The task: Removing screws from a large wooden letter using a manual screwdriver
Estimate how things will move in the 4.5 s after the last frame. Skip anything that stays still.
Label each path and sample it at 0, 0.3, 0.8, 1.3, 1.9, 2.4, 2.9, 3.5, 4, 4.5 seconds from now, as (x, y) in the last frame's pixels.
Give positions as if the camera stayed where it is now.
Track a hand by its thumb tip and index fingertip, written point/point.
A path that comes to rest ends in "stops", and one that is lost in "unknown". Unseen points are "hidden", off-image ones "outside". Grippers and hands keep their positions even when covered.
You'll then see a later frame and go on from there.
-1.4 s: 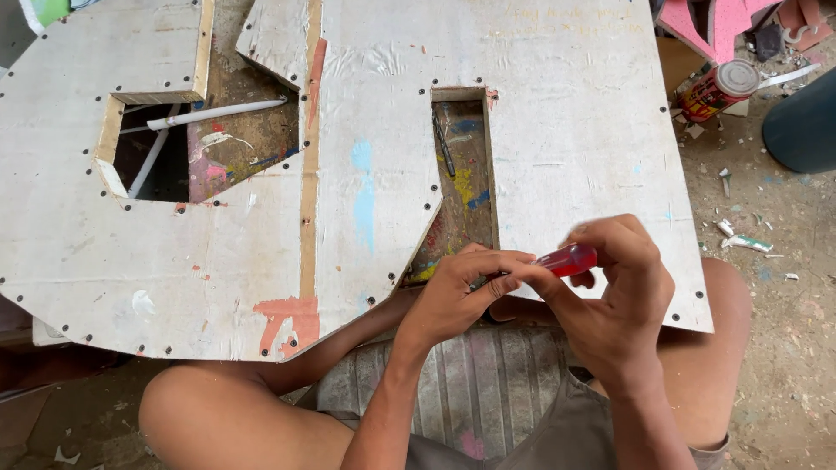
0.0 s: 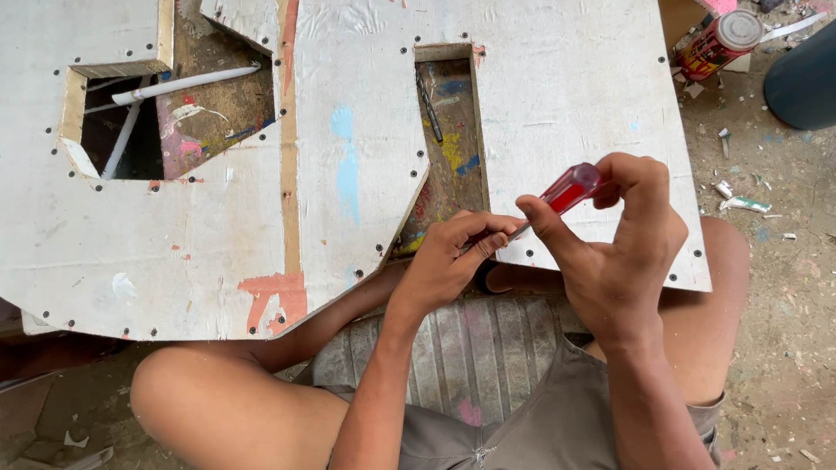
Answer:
red-handled screwdriver: (555, 200) (545, 220) (553, 211) (553, 224) (571, 217) (539, 220) (557, 220) (535, 222) (541, 226) (543, 225)
left hand: (508, 236)/(520, 236) (508, 238)/(519, 238) (515, 243)/(525, 234) (538, 251)/(534, 203) (550, 240)/(551, 185) (514, 208)/(545, 216) (529, 233)/(556, 233) (514, 229)/(530, 209) (516, 217)/(535, 251) (515, 232)/(542, 237)
right hand: (527, 197)/(593, 180) (533, 235)/(540, 202) (543, 231)/(562, 170) (506, 219)/(579, 202) (542, 216)/(577, 192) (548, 234)/(541, 184) (525, 227)/(574, 199) (544, 224)/(544, 195) (542, 240)/(522, 198) (508, 216)/(548, 217)

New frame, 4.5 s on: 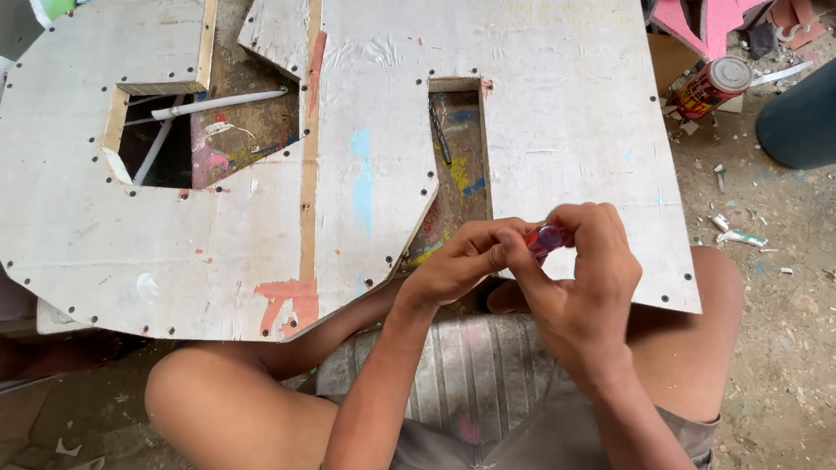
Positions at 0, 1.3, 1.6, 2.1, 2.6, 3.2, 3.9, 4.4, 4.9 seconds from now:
red-handled screwdriver: (542, 240) (547, 221) (541, 222) (546, 219) (536, 233) (527, 237) (535, 238) (536, 231) (542, 222)
left hand: (516, 246)/(541, 253) (527, 225)/(540, 265) (520, 224)/(523, 260) (524, 221)/(545, 254) (521, 257)/(543, 233) (524, 217)/(517, 264) (514, 241)/(533, 271) (516, 249)/(544, 246) (518, 235)/(556, 238)
right hand: (511, 231)/(546, 233) (558, 231)/(546, 187) (552, 229)/(541, 188) (554, 228)/(548, 186) (530, 236)/(537, 208) (543, 251)/(535, 212) (526, 253)/(523, 214) (508, 239)/(542, 210) (525, 222)/(553, 200)

